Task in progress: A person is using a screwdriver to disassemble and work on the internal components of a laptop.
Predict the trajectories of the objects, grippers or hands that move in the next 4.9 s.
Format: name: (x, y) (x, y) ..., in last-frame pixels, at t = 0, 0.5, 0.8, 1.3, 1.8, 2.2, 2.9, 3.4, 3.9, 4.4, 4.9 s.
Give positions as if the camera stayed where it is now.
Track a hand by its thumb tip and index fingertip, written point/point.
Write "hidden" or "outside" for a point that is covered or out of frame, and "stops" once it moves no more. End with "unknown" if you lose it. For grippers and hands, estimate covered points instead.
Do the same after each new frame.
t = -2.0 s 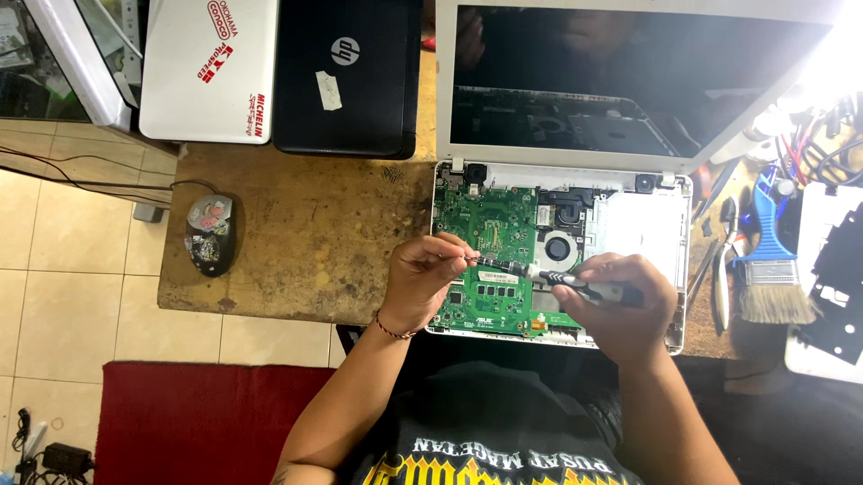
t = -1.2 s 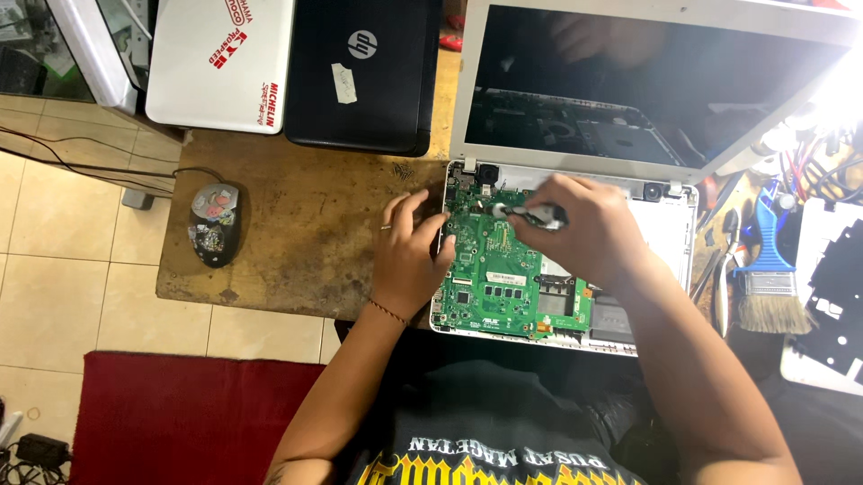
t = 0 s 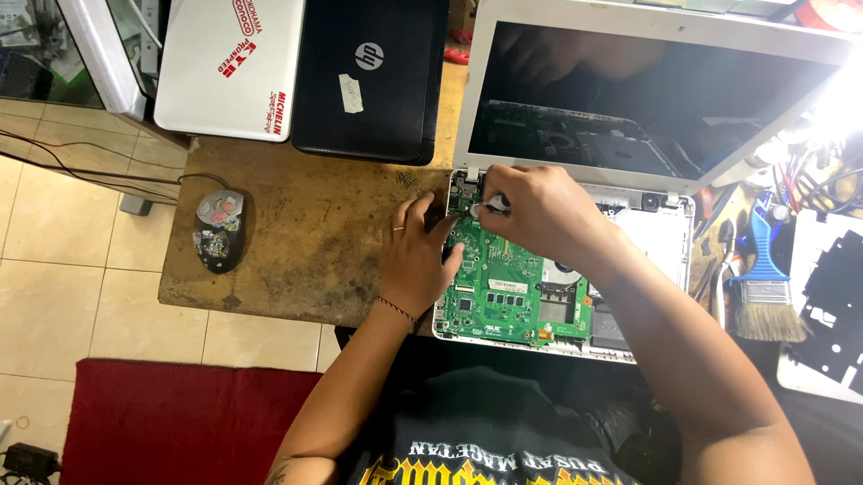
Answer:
black and silver precision screwdriver: (488, 206) (462, 199) (455, 185) hidden hidden hidden hidden hidden hidden hidden (457, 178)
left hand: (457, 245)/(452, 219) (456, 232)/(448, 199) (447, 223)/(450, 168) (471, 217)/(445, 133) (462, 206)/(448, 134) (466, 209)/(462, 133) (475, 207)/(468, 133) (460, 210)/(453, 120) (469, 197)/(459, 128) (455, 202)/(451, 135) (454, 211)/(448, 150)
right hand: (483, 212)/(490, 200) (467, 210)/(473, 187) (463, 197)/(476, 175) (465, 205)/(467, 162) (458, 204)/(458, 145) (461, 194)/(463, 147) (463, 185)/(483, 169) (467, 197)/(477, 165) (470, 188)/(488, 169) (471, 195)/(482, 153) (463, 201)/(479, 168)

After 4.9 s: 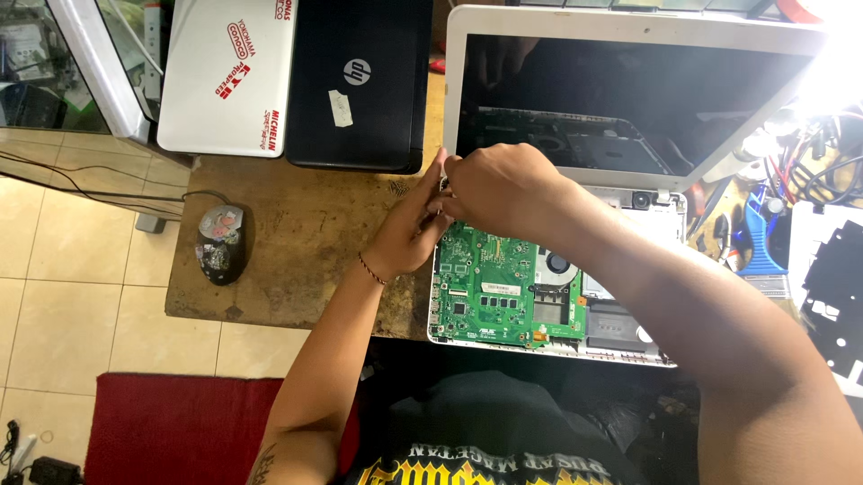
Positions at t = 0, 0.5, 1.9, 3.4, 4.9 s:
black and silver precision screwdriver: (444, 183) hidden (634, 269) (650, 304) (601, 232)
left hand: (444, 216)/(434, 157) (380, 238)/(388, 221) (487, 275)/(487, 271) (537, 283)/(550, 257) (524, 264)/(542, 231)
right hand: (449, 205)/(464, 173) (459, 210)/(461, 184) (626, 278)/(654, 272) (650, 303)/(675, 310) (595, 235)/(610, 228)

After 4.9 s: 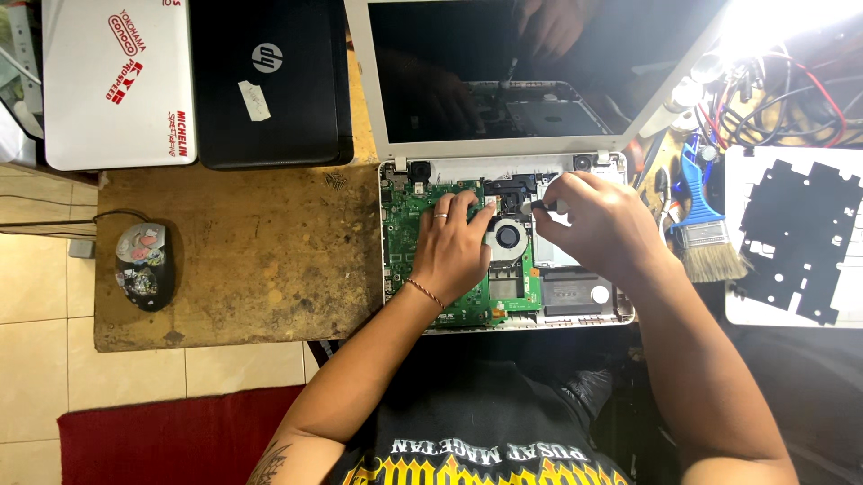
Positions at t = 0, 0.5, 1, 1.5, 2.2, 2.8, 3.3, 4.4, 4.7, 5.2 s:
black and silver precision screwdriver: (542, 206) (542, 206) (540, 207) (559, 218) (560, 218) (560, 219) (560, 220) (542, 201) (541, 201) (529, 208)
left hand: (475, 246)/(488, 210) (476, 247)/(488, 210) (474, 245)/(487, 210) (491, 231)/(492, 213) (490, 226)/(493, 222) (488, 229)/(491, 226) (492, 231)/(495, 226) (494, 245)/(493, 212) stops
right hand: (537, 210)/(550, 200) (537, 211)/(551, 203) (534, 211)/(548, 203) (559, 225)/(576, 214) (556, 225)/(574, 216) (557, 226)/(572, 217) (557, 225)/(572, 216) (536, 207)/(549, 195) (534, 206)/(547, 195) (530, 215)/(552, 206)

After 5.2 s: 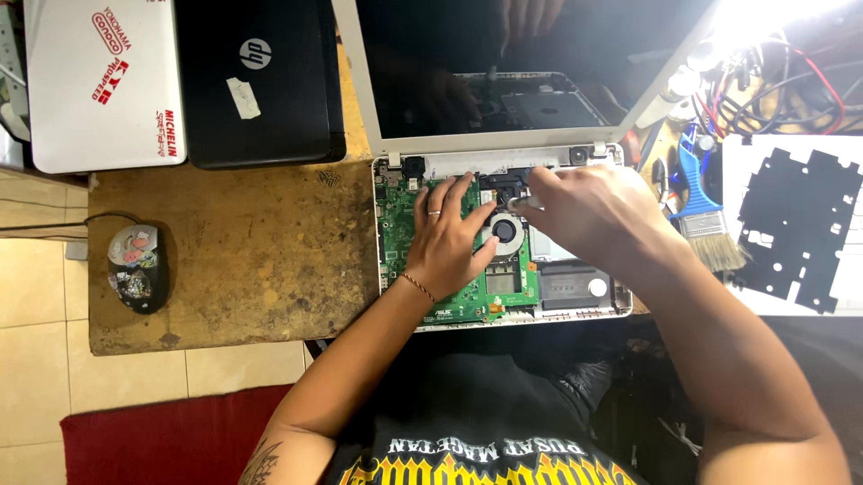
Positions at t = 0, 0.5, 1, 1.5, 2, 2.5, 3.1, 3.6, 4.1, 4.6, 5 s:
black and silver precision screwdriver: (526, 202) (507, 206) hidden hidden hidden hidden (600, 229) (617, 235) (618, 234) (581, 271) (582, 276)
left hand: (492, 240)/(490, 207) (507, 214)/(504, 169) (504, 194)/(512, 129) (534, 224)/(506, 108) (501, 221)/(497, 117) (445, 224)/(442, 135) (324, 252)/(323, 241) (338, 239)/(337, 237) (335, 235)/(339, 232) (493, 268)/(497, 265) (503, 269)/(498, 264)
right hand: (527, 209)/(550, 200) (515, 197)/(526, 181) (507, 191)/(527, 158) (506, 194)/(531, 182) (509, 205)/(510, 175) (502, 202)/(519, 189) (613, 233)/(626, 231) (634, 235)/(646, 238) (627, 236)/(641, 238) (594, 272)/(620, 273) (596, 272)/(616, 276)

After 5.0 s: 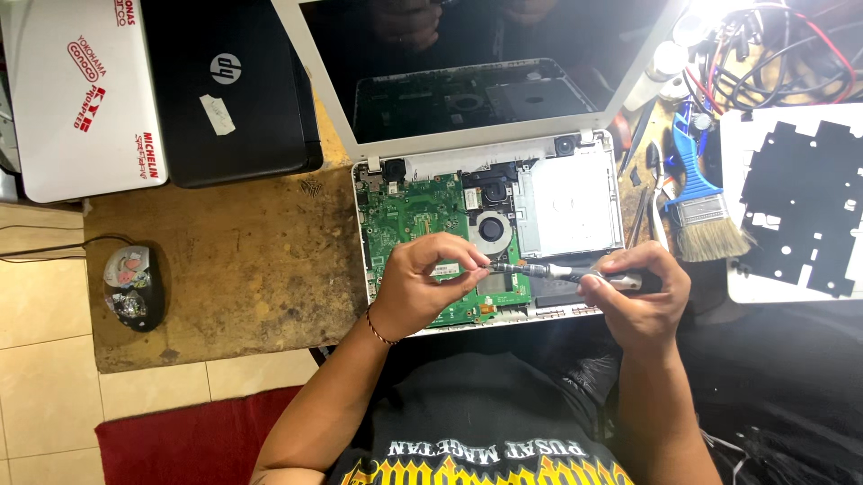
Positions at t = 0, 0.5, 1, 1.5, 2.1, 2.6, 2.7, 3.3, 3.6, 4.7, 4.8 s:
black and silver precision screwdriver: (569, 275) (567, 280) (589, 242) (564, 215) (554, 211) (533, 207) (533, 207) (518, 211) stops
left hand: (485, 273)/(477, 269) (487, 276)/(496, 272) (503, 252)/(501, 225) (497, 248)/(502, 223) (498, 248)/(502, 222) (497, 250)/(506, 218) (497, 249)/(504, 210) (529, 209)/(532, 142) (523, 209)/(529, 140) (529, 222)/(537, 139) (536, 204)/(539, 144)
right hand: (583, 271)/(605, 273) (580, 281)/(605, 279) (588, 247)/(623, 246) (567, 222)/(585, 212) (555, 218)/(573, 207) (530, 214)/(549, 185) (533, 209)/(556, 193) (528, 208)/(540, 177) (536, 207)/(546, 167) (530, 201)/(542, 168) (539, 195)/(549, 171)

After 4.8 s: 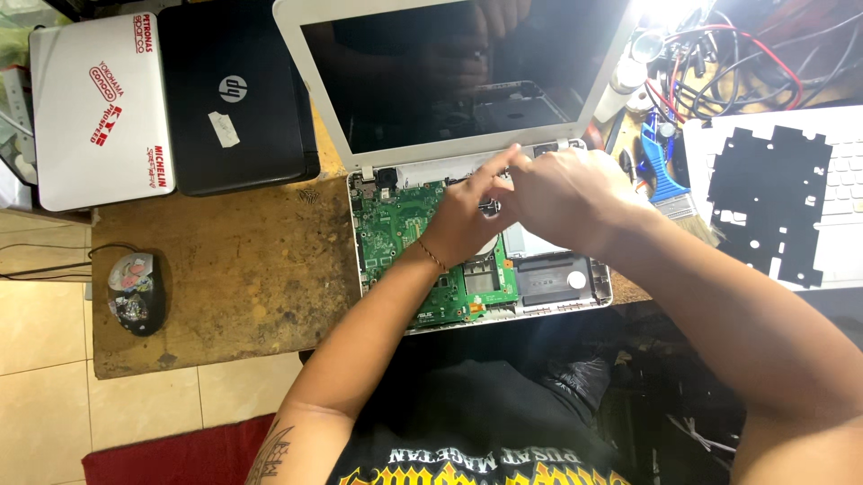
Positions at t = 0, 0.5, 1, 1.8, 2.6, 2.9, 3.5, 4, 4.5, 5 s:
black and silver precision screwdriver: (496, 203) (511, 204) (516, 205) (523, 249) (525, 291) (528, 308) (523, 306) (509, 264) (500, 258) (469, 263)
left hand: (516, 203)/(514, 146) (476, 209)/(497, 176) (467, 222)/(485, 207) (320, 246)/(321, 239) (451, 299)/(442, 289) (456, 311)/(446, 303) (465, 315)/(455, 300) (448, 282)/(448, 263) stops
right hand: (515, 190)/(525, 170) (520, 204)/(515, 188) (514, 208)/(531, 200) (521, 253)/(534, 245) (541, 294)/(551, 291) (536, 308)/(556, 307) (536, 310)/(557, 308) (498, 262)/(515, 257) (491, 256)/(506, 252) (474, 264)/(491, 257)

